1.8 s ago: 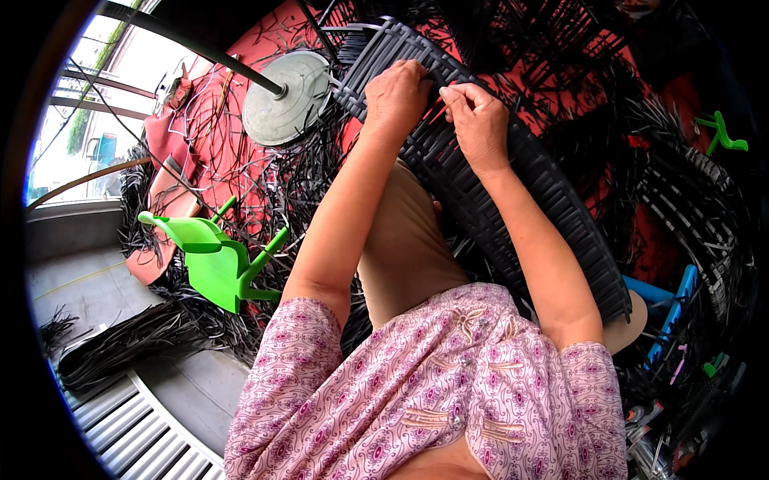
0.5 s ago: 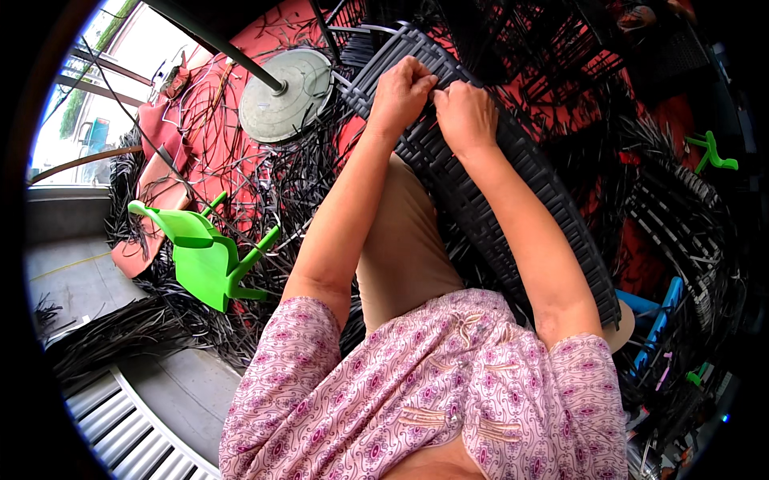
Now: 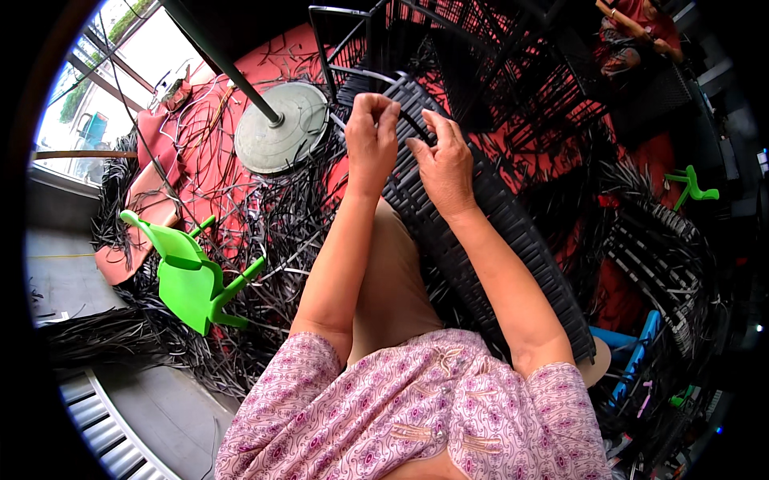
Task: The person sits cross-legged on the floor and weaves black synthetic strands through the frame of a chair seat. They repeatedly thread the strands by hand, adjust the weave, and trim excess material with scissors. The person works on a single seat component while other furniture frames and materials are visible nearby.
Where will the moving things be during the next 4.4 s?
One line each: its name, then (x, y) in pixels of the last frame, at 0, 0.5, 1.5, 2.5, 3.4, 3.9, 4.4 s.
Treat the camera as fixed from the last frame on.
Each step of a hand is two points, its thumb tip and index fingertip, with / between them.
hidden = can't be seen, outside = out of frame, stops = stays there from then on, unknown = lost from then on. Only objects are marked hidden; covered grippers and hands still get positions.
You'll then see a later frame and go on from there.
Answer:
black woven chair frame: (478, 234) (475, 230) (482, 224) (445, 226) (450, 236) stops
pink-handled scissors: (645, 398) (645, 398) (645, 398) (645, 398) (640, 391) (696, 353) (661, 197)
black weaving strand: (411, 124) (400, 147) (387, 148) (348, 90) hidden hidden hidden
left hand: (395, 106)/(388, 108) (401, 122)/(396, 119) (391, 126)/(389, 120) (367, 103)/(357, 105) (380, 113)/(371, 119) (368, 109)/(360, 114) (370, 112)/(362, 118)
right hand: (412, 140)/(425, 117) (406, 152)/(409, 148) (397, 153)/(398, 149) (505, 248)/(510, 241) (641, 380)/(639, 380) (688, 368)/(692, 361) (651, 195)/(644, 194)

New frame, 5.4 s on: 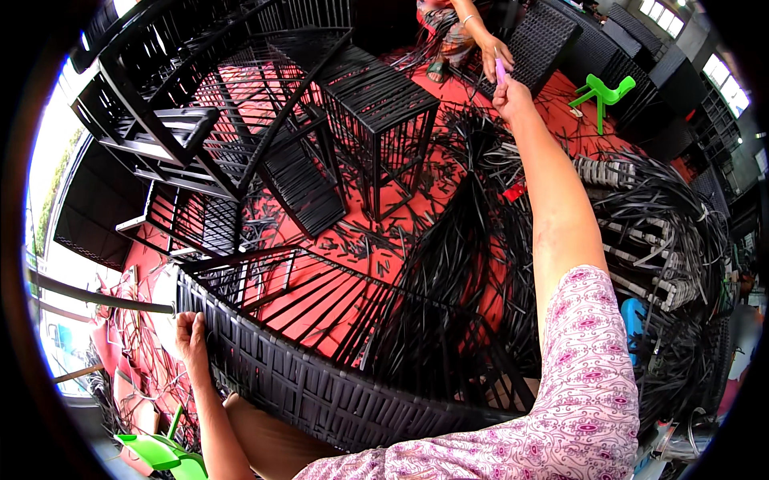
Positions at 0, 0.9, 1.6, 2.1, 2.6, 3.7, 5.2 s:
black woven chair frame: (330, 390) (339, 380) (345, 396) (345, 395) (345, 392) (347, 397) (350, 397)
pink-handled scissors: (500, 71) outside stops
left hand: (198, 316)/(196, 322) (204, 312)/(203, 320) (207, 303)/(207, 310) stops
right hand: (504, 72)/(501, 79) (477, 298)/(469, 296) (532, 391)/(528, 380) (537, 389)/(529, 380) stops

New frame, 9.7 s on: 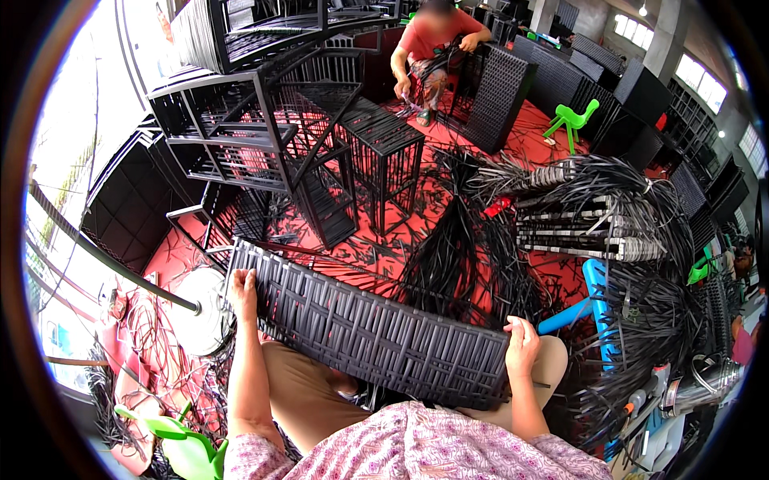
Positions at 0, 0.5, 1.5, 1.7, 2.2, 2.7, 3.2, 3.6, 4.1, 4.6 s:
black woven chair frame: (363, 334) (364, 334) (364, 336) (363, 337) (353, 332) (357, 319) (341, 327) (319, 331) (324, 331) (330, 328)
left hand: (252, 272)/(249, 276) (252, 272)/(249, 277) (253, 272)/(249, 277) (252, 273)/(249, 277) (253, 271)/(249, 277) (261, 271)/(258, 274) (265, 271)/(264, 269) stops
right hand: (518, 321)/(512, 320) (519, 322)/(513, 320) (519, 323)/(513, 321) (520, 323)/(513, 322) (521, 323)/(513, 319) (515, 304)/(521, 295) (271, 288)/(267, 278) (256, 291)/(253, 285) (258, 274)/(261, 273) (265, 282)/(270, 275)

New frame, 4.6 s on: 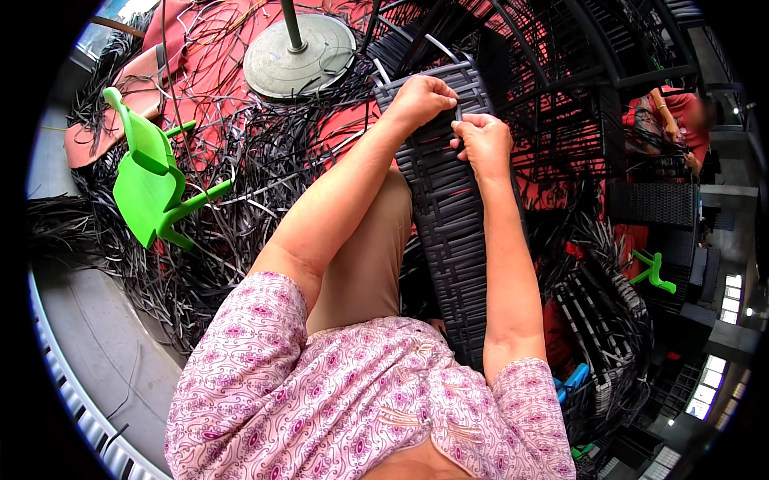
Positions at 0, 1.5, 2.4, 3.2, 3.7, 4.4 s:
black woven chair frame: (457, 221) (452, 219) (463, 223) (463, 224) (442, 221) (454, 242)
black weaving strand: (458, 112) (458, 83) (430, 82) (413, 79) (401, 68) hidden
left hand: (452, 104)/(453, 101) (438, 87)/(432, 79) (429, 77)/(424, 77) (405, 60)/(405, 64) (400, 59)/(398, 64) (379, 49)/(376, 47)
right hand: (456, 122)/(460, 119) (455, 86)/(457, 82) (431, 90)/(428, 86) (424, 95)/(440, 84) (546, 296)/(568, 289) (532, 357)/(531, 353)

